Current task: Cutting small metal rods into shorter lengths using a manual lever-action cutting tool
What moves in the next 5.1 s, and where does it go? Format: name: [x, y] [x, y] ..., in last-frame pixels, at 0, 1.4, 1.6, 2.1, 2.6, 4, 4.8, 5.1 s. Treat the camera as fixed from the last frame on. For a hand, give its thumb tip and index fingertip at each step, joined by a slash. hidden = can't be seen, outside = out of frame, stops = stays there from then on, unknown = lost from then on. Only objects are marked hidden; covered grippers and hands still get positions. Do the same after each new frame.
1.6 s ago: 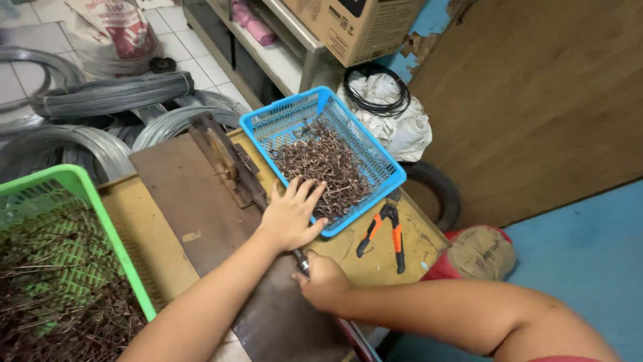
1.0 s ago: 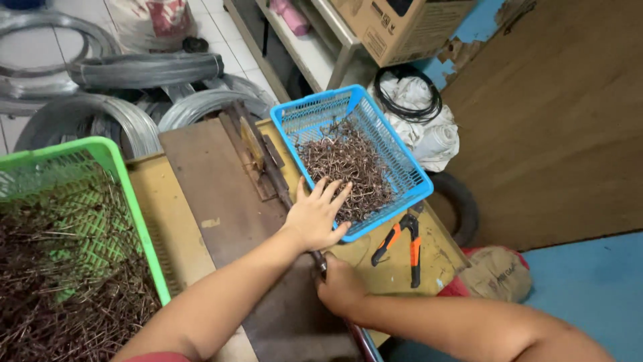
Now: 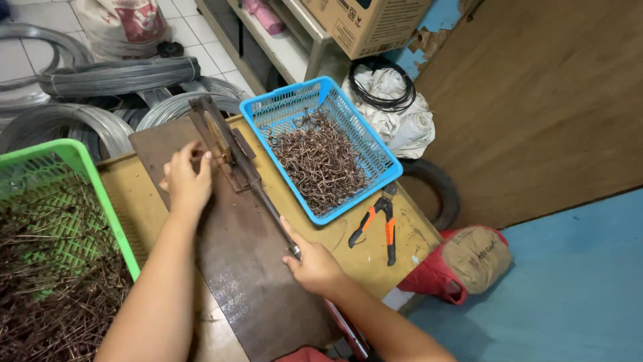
small bent copper-colored rod: [219, 158] [228, 209] [238, 175] hidden hidden hidden hidden hidden
small bent copper-colored rod: hidden hidden hidden hidden hidden [78, 223] [204, 154] [218, 162]
left hand: [209, 155]/[198, 144] [207, 203]/[207, 212] [231, 160]/[246, 148] [197, 162]/[199, 164] [107, 200]/[80, 183] [86, 218]/[80, 219] [195, 163]/[196, 162] [209, 166]/[211, 165]
right hand: [285, 262]/[281, 219] [292, 261]/[302, 218] [292, 262]/[298, 221] [292, 261]/[285, 222] stops

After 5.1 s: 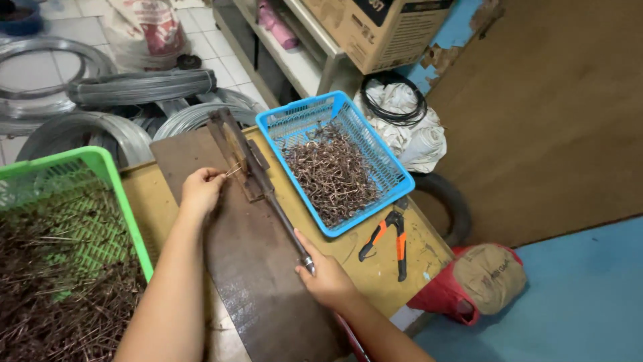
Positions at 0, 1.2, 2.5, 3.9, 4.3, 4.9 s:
small bent copper-colored rod: [232, 172] [241, 163] [245, 167] stops
left hand: [223, 176]/[225, 175] [232, 168]/[229, 158] [237, 169]/[240, 170] [326, 223]/[336, 190] [322, 220]/[335, 186] [319, 216]/[334, 183]
right hand: [298, 269]/[296, 230] [300, 264]/[295, 223] [299, 266]/[311, 266] [299, 263]/[313, 262] [305, 263]/[313, 261] [303, 257]/[312, 255]

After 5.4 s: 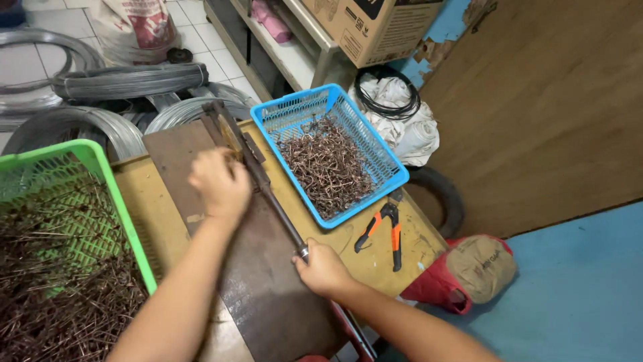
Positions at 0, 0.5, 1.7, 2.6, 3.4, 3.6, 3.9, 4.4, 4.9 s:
small bent copper-colored rod: [236, 163] [232, 162] [220, 178] hidden hidden hidden hidden hidden hidden
small bent copper-colored rod: hidden hidden hidden hidden hidden hidden [82, 238] [56, 222] [144, 195]
left hand: [236, 167]/[231, 155] [225, 163]/[228, 160] [226, 181]/[224, 177] [199, 159]/[207, 161] [127, 256]/[111, 249] [122, 260]/[116, 245] [84, 241]/[83, 241] [41, 209]/[58, 214] [156, 196]/[157, 183]
right hand: [295, 257]/[307, 258] [291, 259]/[298, 237] [304, 268]/[310, 232] [298, 264]/[301, 223] [295, 261]/[292, 223] stops

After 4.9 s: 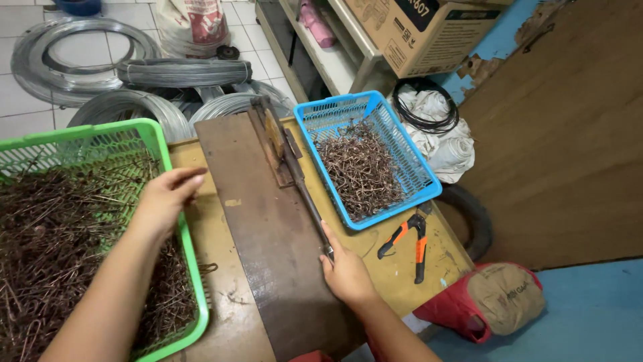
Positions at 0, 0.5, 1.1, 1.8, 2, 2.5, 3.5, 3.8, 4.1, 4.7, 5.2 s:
metal cutter lever handle: [320, 230] [322, 233] [330, 218] [325, 224] stops
small bent copper-colored rod: [193, 178] [263, 155] [263, 150] [268, 143] [264, 145] [271, 146] [274, 146] [274, 146] [274, 146] [275, 145] [283, 136]
left hand: [203, 180]/[205, 168] [252, 162]/[253, 161] [252, 156]/[254, 152] [260, 147]/[262, 142] [254, 142]/[255, 154] [260, 151]/[261, 152] [266, 152]/[265, 152] [266, 152]/[266, 154] [267, 153]/[266, 154] [266, 151]/[266, 150] [271, 138]/[269, 123]
right hand: [323, 258]/[324, 221] [322, 259]/[320, 219] [331, 246]/[327, 202] [328, 250]/[322, 211] [325, 251]/[323, 212] [326, 249]/[326, 210] [322, 249]/[326, 214] [323, 248]/[327, 213] [322, 249]/[324, 215] [323, 248]/[324, 214] [321, 250]/[332, 221]

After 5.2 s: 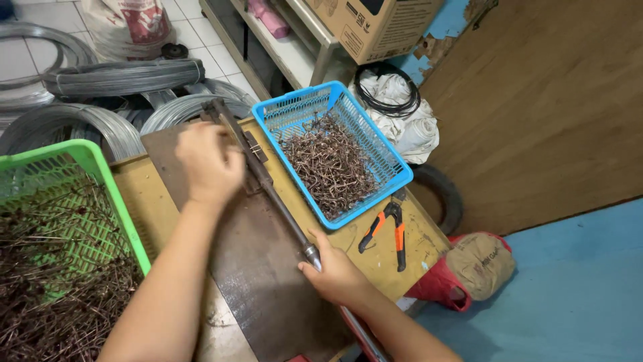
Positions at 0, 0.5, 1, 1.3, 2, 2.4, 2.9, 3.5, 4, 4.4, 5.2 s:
metal cutter lever handle: [302, 239] [304, 242] [305, 242] [302, 242] [304, 239] [302, 237] [299, 237] [299, 238] [309, 222] [307, 238] [307, 243]
small bent copper-colored rod: [253, 150] [253, 150] [253, 150] [253, 150] [253, 150] [253, 150] [237, 160] [237, 160] [234, 168] [234, 203] hidden
left hand: [230, 150]/[225, 134] [325, 217]/[333, 186] [323, 219]/[335, 187] [323, 221]/[333, 189] [333, 220]/[334, 182] [327, 210]/[327, 181] [227, 156]/[224, 158] [226, 159]/[224, 158] [226, 165]/[227, 164] [215, 202]/[218, 205] [209, 155]/[217, 153]
right hand: [302, 264]/[310, 230] [293, 270]/[314, 266] [298, 262]/[312, 265] [299, 259]/[308, 264] [301, 257]/[311, 259] [299, 256]/[310, 259] [296, 259]/[308, 257] [298, 261]/[305, 237] [309, 250]/[312, 212] [306, 263]/[309, 231] [307, 264]/[310, 230]

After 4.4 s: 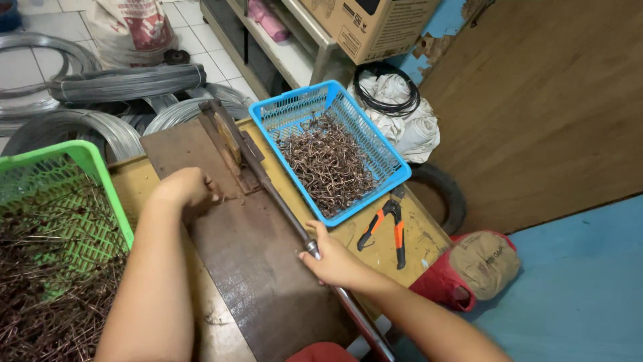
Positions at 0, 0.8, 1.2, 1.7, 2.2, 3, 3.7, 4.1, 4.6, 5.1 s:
metal cutter lever handle: [302, 234] [303, 239] [296, 242] [295, 240] [292, 240] [293, 239] [291, 237] stops
small bent copper-colored rod: hidden hidden hidden hidden [114, 261] [94, 215] [208, 166] [218, 168] [226, 164] [221, 168]
left hand: [212, 200]/[216, 203] [205, 153]/[214, 152] [138, 183]/[124, 168] [118, 247]/[96, 236] [119, 264]/[105, 263] [85, 214]/[70, 210] [201, 164]/[190, 160] [209, 165]/[200, 161] [226, 162]/[217, 159] [213, 162]/[211, 161]
right hand: [301, 259]/[305, 228] [302, 259]/[306, 226] [295, 262]/[289, 221] [294, 260]/[290, 222] [293, 261]/[289, 222] [293, 260]/[289, 222] [290, 257]/[286, 218] [290, 261]/[283, 218] stops

